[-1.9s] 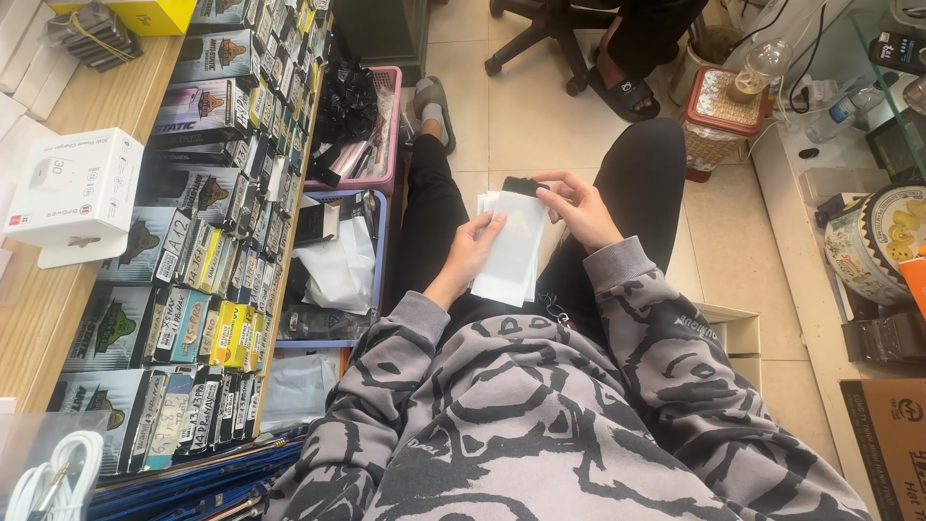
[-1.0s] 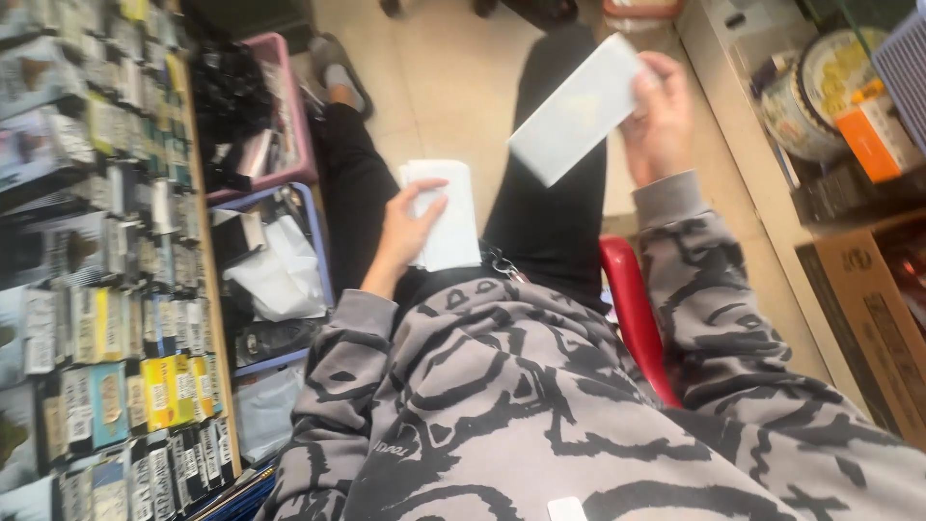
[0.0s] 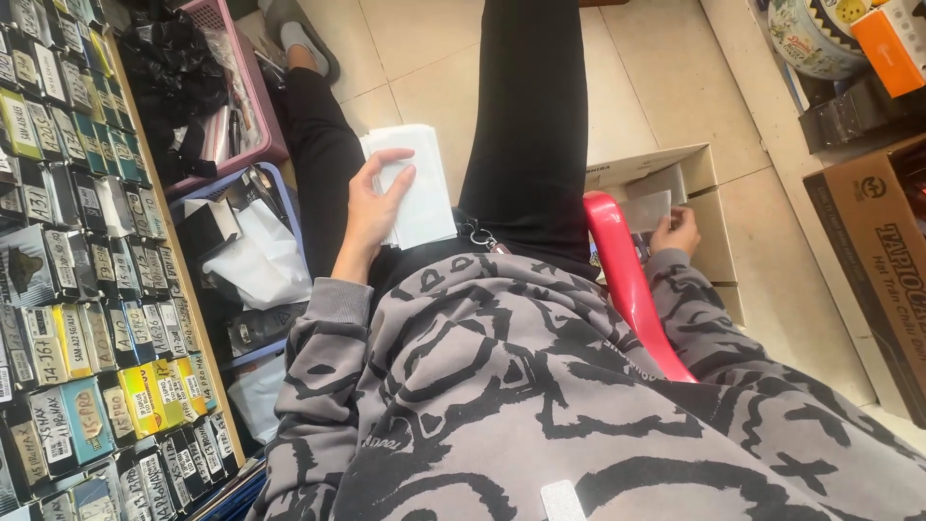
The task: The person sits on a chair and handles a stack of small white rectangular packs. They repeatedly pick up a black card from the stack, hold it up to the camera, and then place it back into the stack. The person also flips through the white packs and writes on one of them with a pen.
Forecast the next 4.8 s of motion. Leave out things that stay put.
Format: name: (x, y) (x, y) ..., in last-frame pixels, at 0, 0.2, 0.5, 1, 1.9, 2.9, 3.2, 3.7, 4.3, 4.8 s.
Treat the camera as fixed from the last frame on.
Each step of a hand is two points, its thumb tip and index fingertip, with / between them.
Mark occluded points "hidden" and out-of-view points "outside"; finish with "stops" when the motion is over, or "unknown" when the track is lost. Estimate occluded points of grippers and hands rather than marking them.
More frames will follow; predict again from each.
stack of white packs: (411, 187) (412, 188) (410, 188) (410, 189) (403, 186) (407, 203) (409, 207) (409, 206) (399, 194) (409, 201)
black card with gold logo: hidden hidden hidden hidden hidden (406, 149) (410, 153) (411, 118) (440, 46) (424, 84)
white translucent sleeve: hidden hidden hidden hidden (403, 182) (406, 151) (411, 155) (409, 153) stops
left hand: (412, 167)/(412, 152) (411, 168)/(411, 153) (410, 167)/(409, 153) (412, 172)/(410, 156) (397, 166)/(391, 143) (398, 157)/(396, 146) (406, 163)/(403, 151) (405, 160)/(403, 152) (382, 152)/(381, 148) (386, 153)/(398, 153)
right hand: (666, 218)/(671, 211) (666, 207)/(667, 200) (669, 206)/(668, 196) (679, 126)/(693, 109) (399, 133)/(400, 108) (422, 78)/(418, 77) (427, 83)/(425, 95) (426, 62)/(424, 68) (493, 6)/(480, 13) (455, 28)/(451, 30)

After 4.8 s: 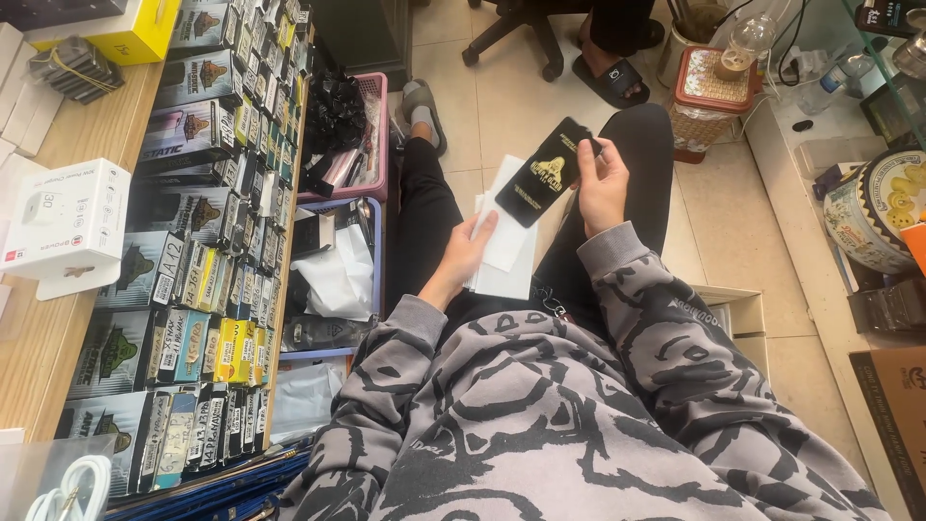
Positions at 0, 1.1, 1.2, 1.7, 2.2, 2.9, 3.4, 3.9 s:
black card with gold logo: (547, 172) (518, 171) (517, 168) (521, 177) (515, 172) (514, 183) (512, 179) (513, 167)
left hand: (501, 213)/(503, 217) (494, 205)/(501, 217) (492, 206)/(499, 216) (497, 217)/(497, 217) (486, 214)/(493, 204) stops
right hand: (586, 141)/(580, 142) (511, 199)/(496, 176) (503, 214)/(485, 196) (530, 179)/(526, 146) (500, 231)/(477, 204) (507, 212)/(494, 180) (506, 198)/(490, 180) (494, 217)/(480, 193)

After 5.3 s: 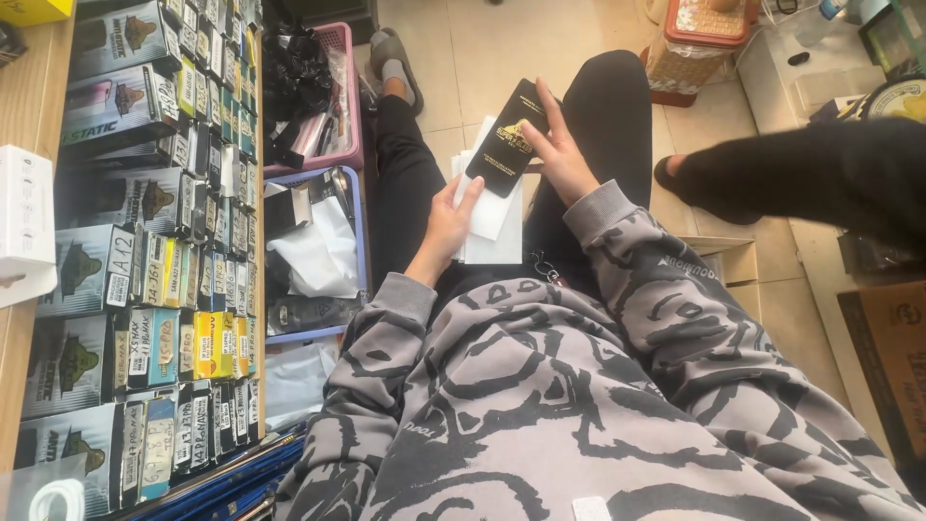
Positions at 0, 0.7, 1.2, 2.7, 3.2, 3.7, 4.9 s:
black card with gold logo: (512, 137) (506, 134) (482, 124) (512, 142) (508, 136) (510, 139) (498, 133)
white translucent sleeve: (491, 191) (486, 190) (471, 184) (489, 193) (487, 192) (489, 193) (481, 191)
left hand: (480, 181)/(485, 177) (481, 173)/(489, 183) (463, 167)/(473, 178) (485, 177)/(492, 190) (481, 175)/(489, 182) (485, 176)/(491, 185) (473, 172)/(483, 180)
right hand: (522, 125)/(533, 80) (513, 132)/(515, 91) (485, 190)/(467, 181) (506, 142)/(513, 93) (491, 174)/(472, 157) (498, 154)/(499, 101) (488, 192)/(468, 170)

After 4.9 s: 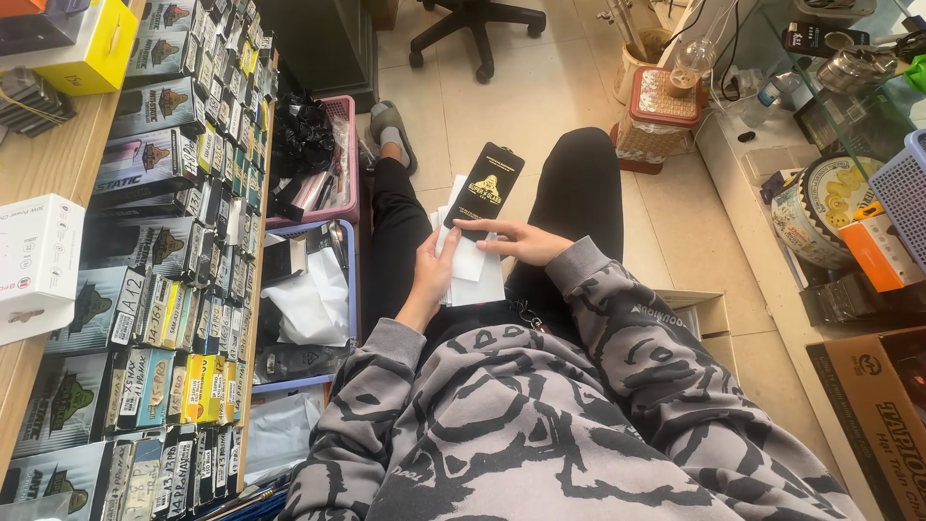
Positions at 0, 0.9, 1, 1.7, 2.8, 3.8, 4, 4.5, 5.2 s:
black card with gold logo: (485, 191) (489, 192) (490, 192) (496, 195) (525, 165) (521, 168) (516, 168) (497, 193) (483, 205)
white translucent sleeve: (469, 242) (470, 243) (470, 243) (477, 246) (478, 263) stops
left hand: (462, 224)/(471, 232) (465, 225)/(474, 236) (466, 225)/(474, 236) (473, 227)/(480, 240) (472, 233)/(476, 239) (481, 234)/(476, 243) (482, 234)/(477, 245) (470, 229)/(476, 241) (464, 229)/(471, 240)
right hand: (475, 242)/(458, 223) (478, 230)/(462, 214) (480, 223)/(466, 207) (498, 195)/(502, 185) (529, 170)/(536, 168) (527, 169)/(528, 161) (523, 173)/(525, 163) (502, 191)/(501, 180) (494, 205)/(494, 177)

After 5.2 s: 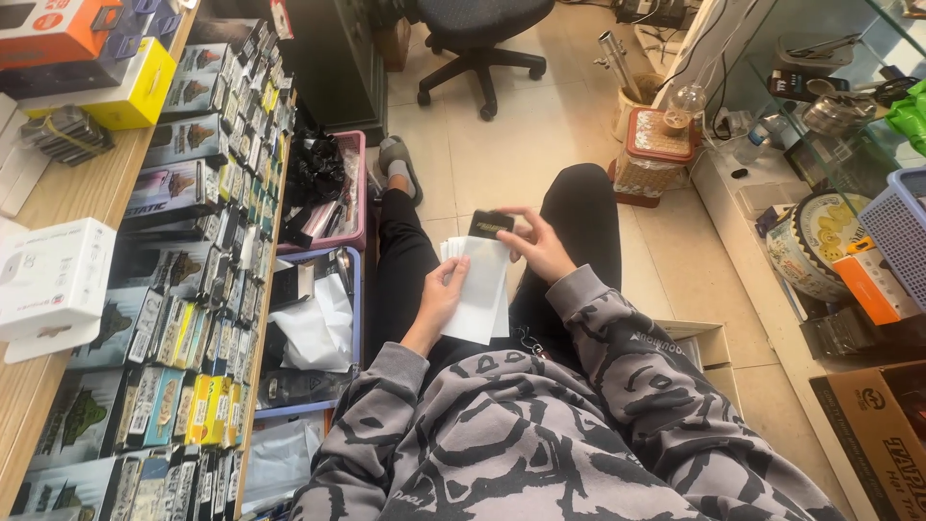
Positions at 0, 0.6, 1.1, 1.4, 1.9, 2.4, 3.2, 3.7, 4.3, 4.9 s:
black card with gold logo: (488, 234) (502, 259) (718, 330) hidden hidden hidden hidden hidden hidden hidden
white translucent sleeve: (477, 289) (500, 265) (718, 330) (665, 369) (658, 358) hidden hidden hidden hidden hidden
black card with white lettering: hidden hidden hidden hidden hidden hidden (490, 273) (486, 281) (485, 280) (503, 245)
left hand: (469, 258)/(476, 268) (460, 256)/(473, 260) (479, 258)/(488, 267) (477, 259)/(485, 263) (476, 260)/(484, 263) (473, 272)/(483, 262) (486, 267)/(478, 259) (489, 272)/(480, 263) stops
right hand: (498, 235)/(498, 209) (526, 235)/(528, 212) (750, 309)/(749, 304) (689, 374)/(691, 375) (678, 369)/(684, 364) (638, 220)/(634, 219) (507, 225)/(506, 224) (495, 235)/(501, 226) (498, 237)/(498, 240) (524, 209)/(516, 213)

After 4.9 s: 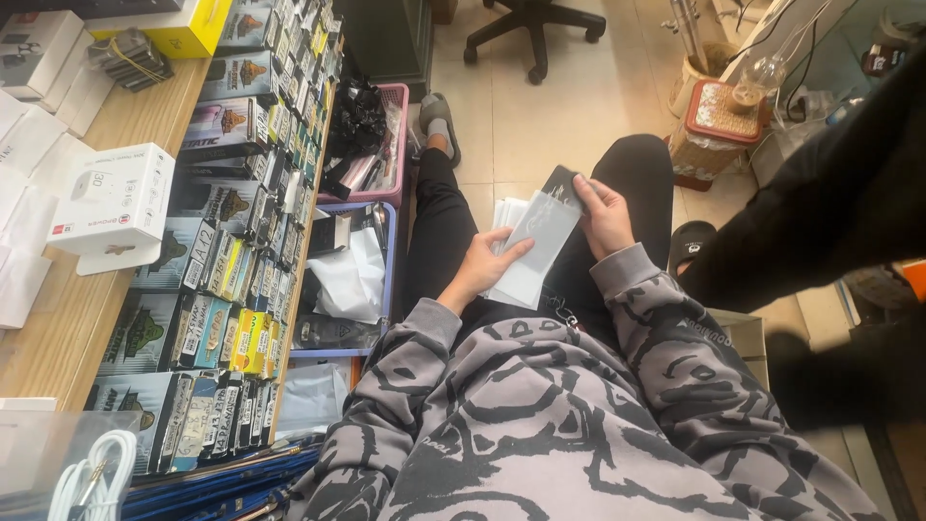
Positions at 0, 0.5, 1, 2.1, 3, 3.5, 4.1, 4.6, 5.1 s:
black card with white lettering: (548, 213) (550, 208) (553, 191) (553, 199) (551, 195) (542, 188) (557, 198) (569, 205) (551, 201)
white translucent sleeve: (534, 243) (532, 245) (529, 238) (528, 242) (522, 242) (516, 241) (520, 244) (529, 261) (529, 258)
left hand: (533, 243)/(525, 236) (533, 242)/(526, 236) (537, 235)/(522, 229) (530, 228)/(518, 228) (524, 227)/(517, 224) (517, 221)/(512, 220) (523, 229)/(517, 228) (524, 240)/(536, 247) (522, 230)/(527, 244)
right hand: (576, 176)/(566, 180) (580, 174)/(568, 178) (560, 185)/(553, 188) (567, 187)/(599, 149) (562, 188)/(567, 153) (526, 227)/(512, 210) (611, 167)/(587, 157) (614, 179)/(593, 144) (586, 173)/(587, 173)

